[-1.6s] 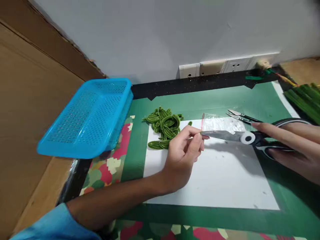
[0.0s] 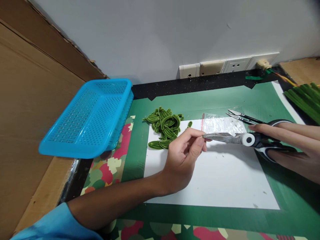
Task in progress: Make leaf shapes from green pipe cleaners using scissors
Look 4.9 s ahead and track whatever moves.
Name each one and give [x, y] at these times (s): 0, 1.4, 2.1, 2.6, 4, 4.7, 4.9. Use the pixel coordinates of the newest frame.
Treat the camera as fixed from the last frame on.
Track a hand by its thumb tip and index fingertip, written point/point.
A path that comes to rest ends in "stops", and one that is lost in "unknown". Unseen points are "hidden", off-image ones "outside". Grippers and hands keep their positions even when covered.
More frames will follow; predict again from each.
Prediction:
black and white scissors: [249, 139] [260, 150] [253, 147] [245, 155] [244, 155] [240, 152] [240, 152]
green pipe cleaner leaf: [202, 137] [202, 152] [200, 150] [200, 156] hidden hidden hidden
left hand: [203, 140]/[206, 144] [208, 151]/[214, 159] [213, 151]/[213, 158] [211, 154]/[225, 159] [215, 162]/[223, 163] [210, 156]/[219, 165] [210, 157]/[216, 168]
right hand: [268, 140]/[255, 131] [277, 151]/[256, 140] [245, 161]/[246, 140] [265, 148]/[245, 142] [261, 149]/[243, 142] [262, 148]/[240, 141] [262, 149]/[241, 140]

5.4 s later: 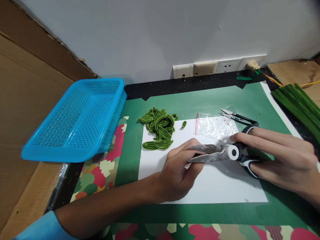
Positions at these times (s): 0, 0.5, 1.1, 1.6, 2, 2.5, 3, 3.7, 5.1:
black and white scissors: [234, 153] [233, 153] [235, 151] [229, 129] [222, 131] stops
green pipe cleaner leaf: hidden [193, 158] [197, 156] [194, 145] [193, 144] [193, 150] [201, 156] [200, 158] [218, 162]
left hand: [206, 160]/[206, 171] [207, 159]/[209, 167] [206, 159]/[214, 164] [201, 144]/[207, 151] [197, 141]/[205, 147] [207, 147]/[207, 157] [213, 156]/[217, 163] [215, 156]/[213, 164] [219, 155]/[210, 163]
right hand: [252, 149]/[233, 141] [252, 148]/[232, 143] [255, 147]/[234, 142] [244, 137]/[233, 125] [238, 139]/[228, 126] [235, 140]/[226, 132] [224, 159]/[213, 158] [225, 158]/[219, 163] [229, 157]/[231, 163]

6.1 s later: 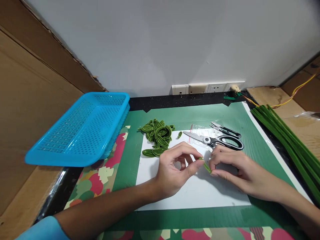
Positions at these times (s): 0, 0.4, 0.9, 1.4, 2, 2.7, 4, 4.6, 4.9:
black and white scissors: [210, 141] [210, 141] [211, 142] [211, 141] [210, 141] [220, 132] [217, 139] [214, 134] [213, 136]
green pipe cleaner leaf: [206, 166] [204, 166] [195, 153] [196, 152] [193, 155] [189, 153] [189, 154] [191, 152] [194, 149]
left hand: [204, 164]/[202, 159] [206, 162]/[202, 160] [201, 155]/[201, 154] [202, 154]/[202, 155] [202, 156]/[206, 155] [199, 152]/[202, 150] [199, 152]/[203, 152] [201, 153]/[201, 153] [198, 147]/[202, 155]
right hand: [212, 170]/[214, 177] [210, 174]/[211, 179] [223, 147]/[218, 139] [225, 151]/[217, 137] [227, 149]/[221, 136] [234, 143]/[230, 124] [228, 149]/[221, 137] [225, 142]/[218, 131] [225, 144]/[218, 134]

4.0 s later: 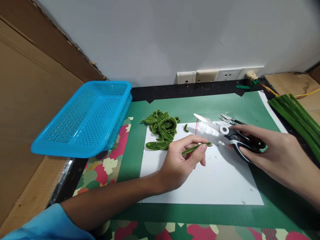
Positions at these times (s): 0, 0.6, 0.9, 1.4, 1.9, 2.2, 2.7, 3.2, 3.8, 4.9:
black and white scissors: [228, 133] [223, 127] stops
green pipe cleaner leaf: [195, 148] [198, 146] [201, 142] [206, 148] [218, 164] [217, 162] [212, 159] [209, 158] [205, 154] [206, 151]
left hand: [208, 147]/[212, 147] [209, 147]/[209, 148] [207, 141]/[210, 149] [211, 149]/[202, 166] [223, 165]/[211, 179] [224, 166]/[212, 178] [220, 161]/[209, 172] [217, 159]/[207, 170] [216, 153]/[219, 162] [215, 151]/[217, 161]
right hand: [240, 143]/[231, 131] [236, 136]/[227, 124] [235, 138]/[228, 127] [234, 143]/[225, 132] [236, 152]/[234, 155] [231, 160]/[228, 163] [230, 158]/[226, 161] [230, 155]/[224, 159] [228, 153]/[224, 155] [226, 153]/[223, 150]

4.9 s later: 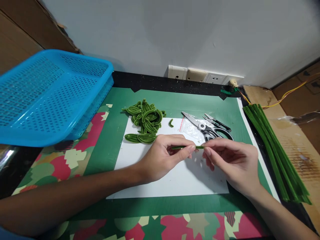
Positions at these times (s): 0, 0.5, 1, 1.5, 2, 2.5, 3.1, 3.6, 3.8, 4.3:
green pipe cleaner leaf: [187, 147] [187, 145] [187, 146] [195, 156] [191, 152] [193, 151] [210, 147] [217, 155] [217, 155] [214, 154]
left hand: [195, 148]/[196, 157] [195, 147]/[197, 150] [194, 147]/[197, 151] [200, 160]/[203, 164] [198, 156]/[201, 160] [198, 153]/[199, 154] [197, 150]/[191, 153] [202, 158]/[194, 157] [202, 157]/[194, 157] [199, 153]/[192, 157]
right hand: [205, 151]/[203, 147] [204, 149]/[201, 148] [204, 151]/[201, 151] [208, 166]/[213, 169] [213, 163]/[208, 151] [208, 156]/[205, 156] [223, 149]/[224, 151] [202, 159]/[203, 154] [200, 158]/[199, 153] [201, 157]/[200, 154]

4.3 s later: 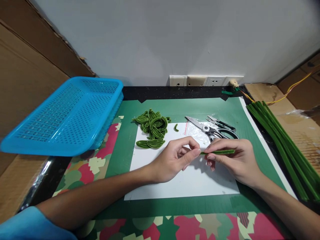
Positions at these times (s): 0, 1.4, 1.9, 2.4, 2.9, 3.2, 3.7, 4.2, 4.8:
green pipe cleaner leaf: [218, 153] [212, 143] [215, 147] [210, 142] [213, 144] [208, 140] [210, 138] [206, 140] [214, 138]
left hand: [204, 153]/[198, 157] [198, 145]/[193, 149] [201, 149]/[196, 153] [198, 144]/[192, 150] [201, 143]/[194, 152] [195, 136]/[190, 145] [201, 147]/[198, 153] [204, 150]/[203, 160] [204, 151]/[202, 158]
right hand: [206, 156]/[205, 154] [207, 149]/[203, 146] [205, 154]/[201, 150] [212, 145]/[210, 142] [204, 150]/[204, 144] [211, 144]/[209, 141] [216, 137]/[213, 135] [202, 146]/[202, 143] [212, 138]/[208, 134]

